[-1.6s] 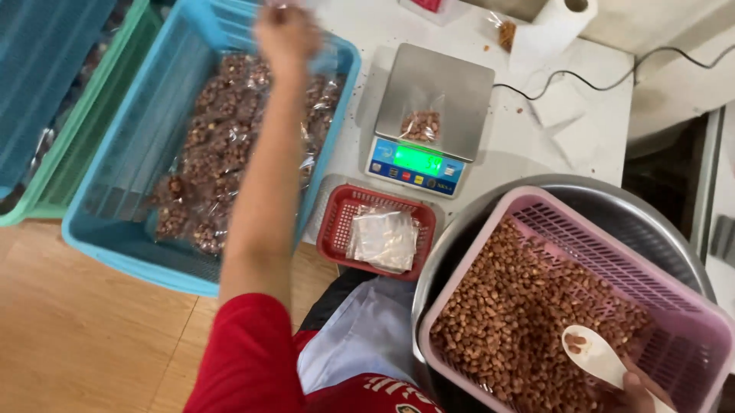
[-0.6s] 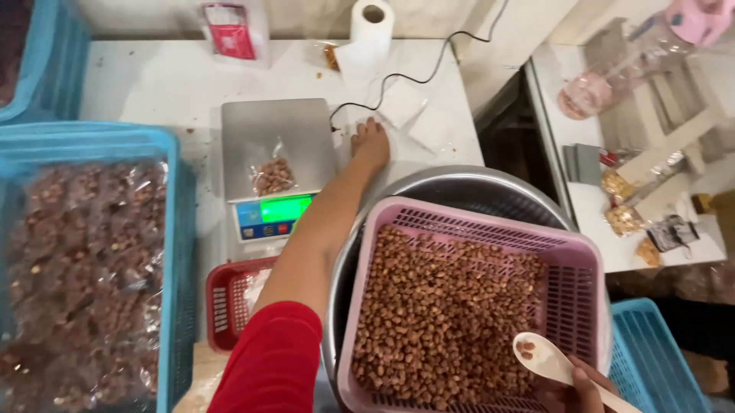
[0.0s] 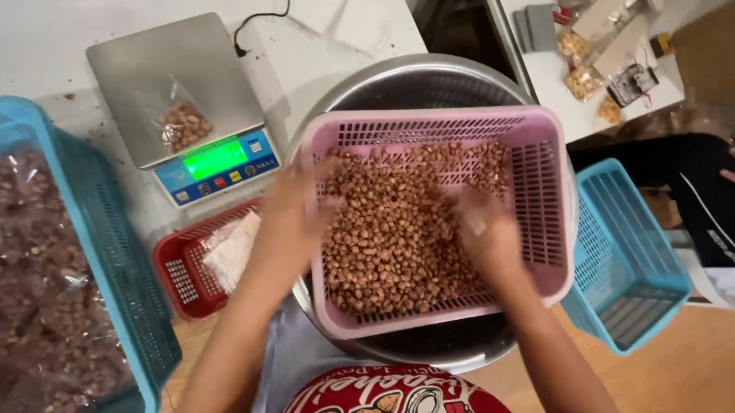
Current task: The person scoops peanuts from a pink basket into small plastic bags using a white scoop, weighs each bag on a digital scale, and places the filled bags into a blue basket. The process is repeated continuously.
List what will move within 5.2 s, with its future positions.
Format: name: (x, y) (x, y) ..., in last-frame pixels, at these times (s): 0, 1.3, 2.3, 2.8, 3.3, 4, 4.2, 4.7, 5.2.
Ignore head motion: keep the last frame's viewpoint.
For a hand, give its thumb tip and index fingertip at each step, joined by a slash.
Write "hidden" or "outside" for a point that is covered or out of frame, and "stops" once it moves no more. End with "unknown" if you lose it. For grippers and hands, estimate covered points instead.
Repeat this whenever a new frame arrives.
white plastic scoop: (471, 218) (431, 244) (530, 241) (551, 249) (445, 222) (458, 242) (441, 243) (436, 244) (458, 224)
small clear peanut bag: (181, 122) (181, 122) (138, 136) hidden hidden hidden hidden hidden hidden
small clear peanut bag: (325, 189) (333, 287) (170, 120) (179, 118) stops
small clear peanut bag: hidden hidden hidden hidden hidden (221, 251) (220, 261) (351, 286) (371, 234)
left hand: (327, 205)/(336, 167) (327, 280)/(341, 276) (162, 95)/(157, 91) outside (124, 219)/(103, 194) (212, 248)/(199, 249) (206, 253)/(183, 228) (370, 287)/(374, 268) (388, 232)/(392, 211)
right hand: (461, 212)/(467, 206) (449, 232)/(448, 228) (552, 260)/(553, 233) (567, 263)/(570, 240) (455, 233)/(437, 203) (443, 244)/(444, 235) (452, 236)/(452, 228) (450, 235)/(446, 222) (464, 255)/(468, 240)

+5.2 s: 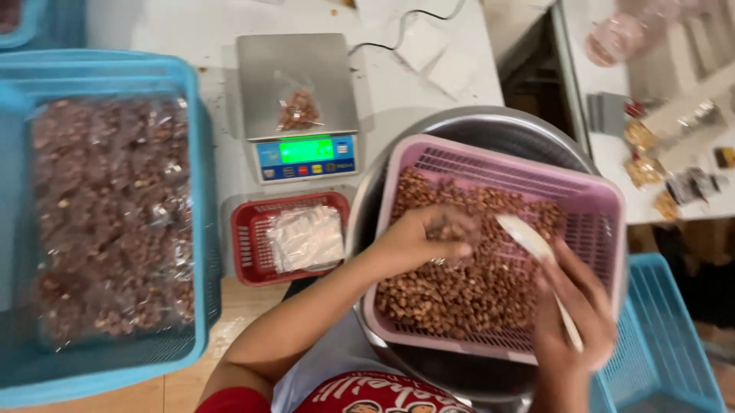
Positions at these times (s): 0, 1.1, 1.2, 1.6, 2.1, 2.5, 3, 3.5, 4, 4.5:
white plastic scoop: (537, 252) (511, 270) (509, 259) (488, 270) (530, 280) (508, 271) (484, 274) (461, 266) (463, 258) (492, 250)
small clear peanut bag: (299, 106) (455, 277) (472, 304) (462, 327) (303, 107) stops
small clear peanut bag: (450, 243) (308, 105) (308, 105) (308, 105) (247, 48) (178, 130) hidden hidden hidden hidden
small clear peanut bag: hidden hidden hidden hidden hidden hidden hidden (298, 215) (407, 193) (413, 227)
left hand: (466, 245)/(471, 229) (460, 260)/(476, 236) (478, 293)/(495, 269) (469, 277)/(491, 300) (240, 41)/(231, 35) (203, 127)/(206, 128) (309, 221)/(307, 210) (298, 224)/(289, 210) (403, 197)/(405, 188) (404, 227)/(410, 211)
right hand: (536, 282)/(545, 268) (518, 283)/(514, 261) (526, 274)/(525, 254) (509, 272)/(503, 264) (552, 285)/(549, 278) (513, 286)/(517, 273) (484, 289)/(478, 276) (460, 281)/(455, 266) (462, 271)/(457, 255) (503, 259)/(500, 242)

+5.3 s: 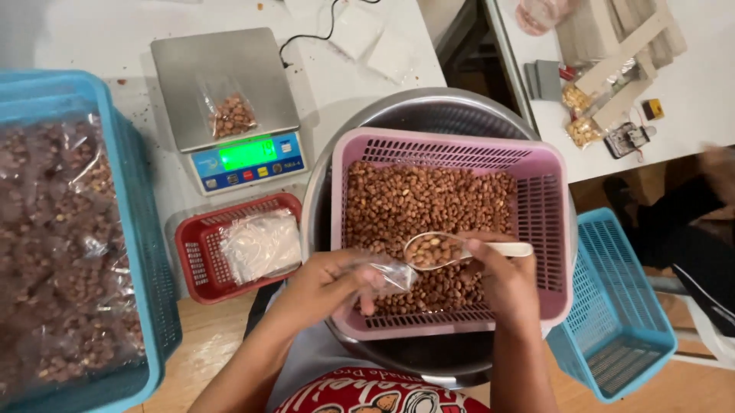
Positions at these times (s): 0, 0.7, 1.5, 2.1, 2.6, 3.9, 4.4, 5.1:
white plastic scoop: (454, 250) (491, 237) (573, 236) (455, 227) (458, 254) (513, 229) (527, 247) (499, 266)
small clear peanut bag: (230, 112) (230, 112) (40, 105) hidden hidden hidden hidden hidden
small clear peanut bag: (385, 276) (409, 251) (224, 106) (224, 106) (224, 106) (224, 106) (81, 73) hidden
small clear peanut bag: hidden hidden hidden (259, 230) (246, 235) (383, 201) (211, 102) (211, 102)
left hand: (373, 271)/(387, 265) (421, 247)/(429, 230) (14, 92)/outside (264, 235)/(254, 220) (240, 228)/(232, 229) (383, 189)/(393, 189) (59, 54)/(24, 54) (251, 236)/(242, 222)
right hand: (472, 244)/(470, 238) (503, 265)/(504, 256) (584, 259)/(584, 232) (443, 225)/(450, 221) (453, 250)/(452, 246) (521, 246)/(527, 239) (540, 256)/(544, 244) (507, 270)/(502, 259)

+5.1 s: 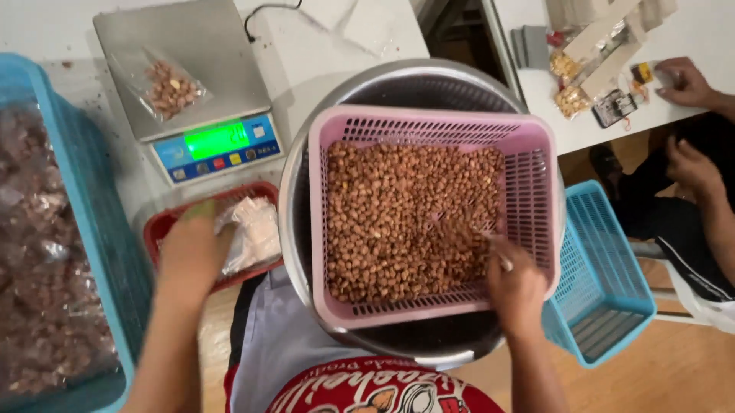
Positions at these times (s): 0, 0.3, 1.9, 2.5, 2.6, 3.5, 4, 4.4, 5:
white plastic scoop: (488, 243) (447, 254) (524, 207) (505, 223) (481, 214) (416, 231) (457, 231) (486, 227) (406, 174)
small clear peanut bag: (167, 87) (167, 87) (167, 87) (228, 100) (328, 202) (412, 299) (185, 95) stops
small clear peanut bag: (230, 224) (233, 214) (352, 163) (165, 90) (165, 90) (165, 90) (133, 112) outside outside
left hand: (228, 229)/(216, 214) (234, 220)/(218, 214) (331, 163)/(328, 147) (204, 90)/(206, 96) (333, 191)/(340, 160) (406, 246)/(439, 265) (171, 77)/(172, 67) outside outside
right hand: (496, 248)/(491, 236) (434, 250)/(432, 244) (537, 230)/(541, 210) (518, 238)/(525, 214) (502, 225)/(503, 208) (430, 224)/(425, 218) (474, 227)/(473, 219) (504, 223)/(505, 218) (413, 179)/(410, 156)

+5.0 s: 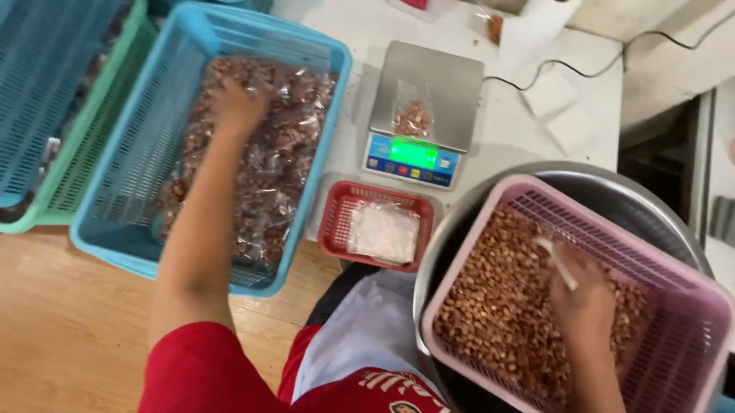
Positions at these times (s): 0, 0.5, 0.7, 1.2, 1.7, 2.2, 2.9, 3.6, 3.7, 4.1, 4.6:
white plastic scoop: (556, 260) (552, 276) (554, 276) (556, 277) (548, 288) (565, 340) (591, 324) (716, 373) (717, 375) (702, 367) (597, 316)
small clear peanut bag: (412, 115) (412, 115) (412, 115) (412, 115) (412, 115) (412, 115) (412, 115) (412, 115) (412, 115) (375, 62) (244, 89)
small clear peanut bag: hidden hidden hidden hidden hidden (374, 218) (509, 316) (579, 256) (582, 250) (413, 112) (413, 112)
left hand: (268, 86)/(213, 69) (261, 89)/(255, 97) (236, 71)/(224, 84) (286, 89)/(256, 71) (391, 226)/(396, 210) (372, 216)/(363, 212) (515, 333)/(534, 305) (589, 244)/(577, 249) (606, 248)/(580, 252) (375, 49)/(367, 45) (256, 74)/(221, 68)
right hand: (561, 268)/(568, 247) (548, 286)/(553, 266) (550, 286)/(555, 266) (554, 285)/(557, 266) (544, 290)/(542, 276) (557, 334)/(557, 327) (601, 325)/(608, 315) outside (734, 410)/outside outside (599, 306)/(619, 306)

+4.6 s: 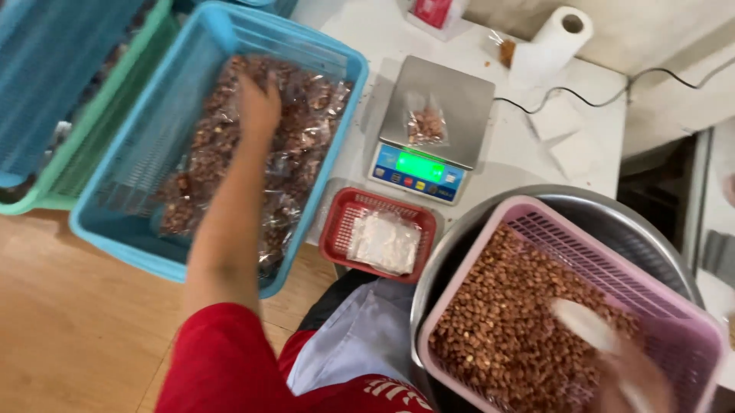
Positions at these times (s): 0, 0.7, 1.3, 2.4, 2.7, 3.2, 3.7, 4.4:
white plastic scoop: (595, 335) (587, 391) (561, 350) (562, 359) (566, 345) (634, 350) (644, 350) (700, 382)
small clear peanut bag: hidden hidden hidden (382, 224) (396, 207) (509, 327) (508, 318) (527, 276)
left hand: (276, 72)/(242, 64) (383, 228)/(383, 210) (417, 233)/(437, 209) (409, 251)/(413, 237) (413, 223)/(407, 216) (541, 324)/(546, 324) (538, 317)/(538, 313) (552, 265)/(552, 259)
right hand: (597, 326)/(616, 327) (591, 397)/(597, 394) (582, 354)/(581, 350) (555, 353)/(557, 347) (586, 348)/(590, 344) (664, 360)/(659, 350) (666, 355)/(662, 340) (711, 400)/(719, 401)

